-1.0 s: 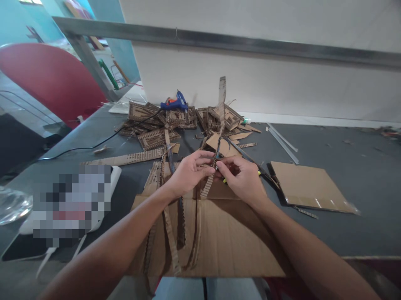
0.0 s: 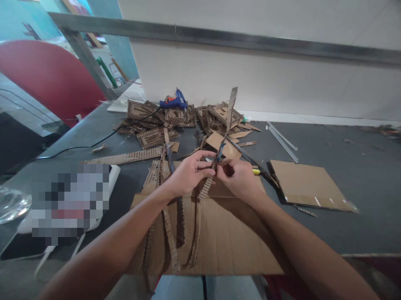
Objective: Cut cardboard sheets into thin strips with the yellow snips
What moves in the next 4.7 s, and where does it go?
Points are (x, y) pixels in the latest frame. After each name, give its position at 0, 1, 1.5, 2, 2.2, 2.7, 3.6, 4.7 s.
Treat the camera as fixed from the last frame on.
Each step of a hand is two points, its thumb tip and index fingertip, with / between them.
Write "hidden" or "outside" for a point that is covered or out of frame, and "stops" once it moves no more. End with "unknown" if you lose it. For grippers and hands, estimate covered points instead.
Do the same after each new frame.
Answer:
corrugated cardboard strip with blue printed face: (220, 150) (220, 163) (216, 169) (212, 169) (211, 170) (213, 166) (223, 145) (219, 147)
left hand: (219, 172)/(216, 158) (214, 168)/(217, 167) (214, 173)/(218, 173) (212, 171)/(216, 175) (212, 173)/(218, 175) (213, 167)/(216, 165) (216, 168)/(212, 156) (219, 170)/(215, 154)
right hand: (219, 167)/(221, 173) (218, 172)/(215, 171) (215, 175)/(212, 178) (216, 175)/(216, 176) (215, 176)/(214, 177) (218, 169)/(216, 170) (221, 162)/(220, 162) (221, 161)/(222, 163)

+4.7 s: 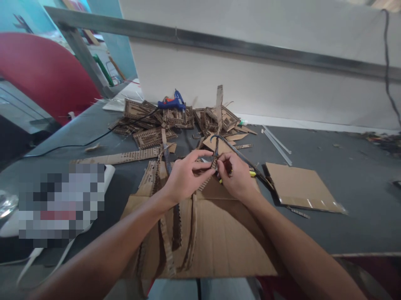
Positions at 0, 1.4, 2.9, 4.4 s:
corrugated cardboard strip with blue printed face: (217, 148) (222, 145) (209, 144) (211, 148)
left hand: (216, 171)/(212, 156) (215, 168)/(210, 156) (213, 174)/(213, 164) (215, 176)/(212, 171)

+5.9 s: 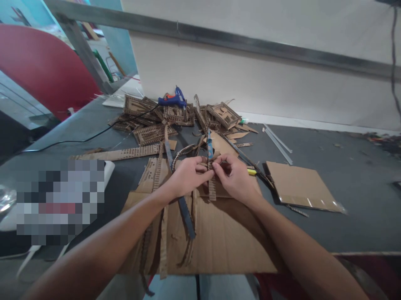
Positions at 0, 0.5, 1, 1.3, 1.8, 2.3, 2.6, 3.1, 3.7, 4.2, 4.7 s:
corrugated cardboard strip with blue printed face: (209, 148) (209, 150) (210, 150) (210, 150) (212, 150) (213, 149) (213, 150) (212, 151) (215, 152) (217, 151) (212, 153)
curled tan and blue paper liner: hidden hidden hidden hidden hidden hidden hidden hidden (212, 142) (225, 150) (222, 153)
right hand: (214, 164)/(215, 167) (213, 165)/(214, 165) (215, 164)/(215, 167) (216, 163)/(215, 167) (216, 164)/(215, 167) (216, 164)/(216, 167) (217, 162)/(217, 167) (215, 164)/(216, 167) (218, 161)/(219, 165) (212, 164)/(220, 157) (217, 163)/(215, 167)

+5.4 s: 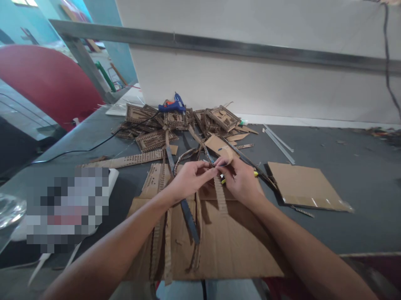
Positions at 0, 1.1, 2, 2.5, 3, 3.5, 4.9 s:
left hand: (220, 174)/(217, 174) (213, 177)/(214, 176) (217, 179)/(215, 178) (219, 170)/(218, 168) (217, 169)/(217, 161) (219, 175)/(216, 166) (220, 181)/(218, 172)

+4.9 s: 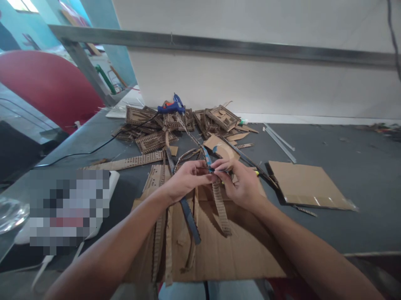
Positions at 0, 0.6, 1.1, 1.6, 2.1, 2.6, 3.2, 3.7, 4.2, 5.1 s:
corrugated cardboard strip with blue printed face: (209, 165) (208, 164) (211, 164) (216, 166) (214, 166) (218, 174) (213, 169) (210, 171) (214, 174) (214, 171)
curled tan and blue paper liner: (224, 152) (214, 150) (228, 147) (231, 150) (228, 151) (260, 137) (325, 222) hidden hidden hidden
left hand: (220, 181)/(218, 173) (222, 181)/(220, 176) (218, 173)/(219, 163) (219, 178)/(216, 169) (218, 175)/(216, 172) (221, 182)/(216, 180) (217, 171)/(214, 166) (213, 168)/(211, 167) (216, 173)/(213, 171) (217, 171)/(211, 170)
right hand: (218, 172)/(217, 174) (215, 172)/(216, 171) (217, 169)/(217, 170) (220, 165)/(220, 167) (218, 168)/(218, 170) (251, 142)/(252, 146) (297, 243)/(292, 241) unknown

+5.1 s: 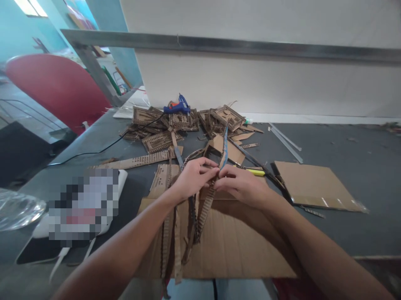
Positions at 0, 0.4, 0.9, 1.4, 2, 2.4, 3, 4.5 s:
corrugated cardboard strip with blue printed face: (220, 170) (218, 170) (220, 170) (224, 177) (224, 180) (223, 175) (215, 169) (217, 165)
left hand: (223, 170)/(217, 170) (216, 173)/(216, 169) (219, 172)/(218, 168) (224, 187)/(222, 175) (223, 184)/(223, 177) (223, 180)/(221, 172) (218, 165)/(213, 157) (221, 172)/(216, 159)
right hand: (219, 188)/(214, 192) (219, 191)/(214, 191) (219, 187)/(217, 190) (218, 192)/(200, 187) (225, 195)/(196, 194) (217, 194)/(206, 186) (219, 178)/(214, 177) (222, 171)/(221, 169)

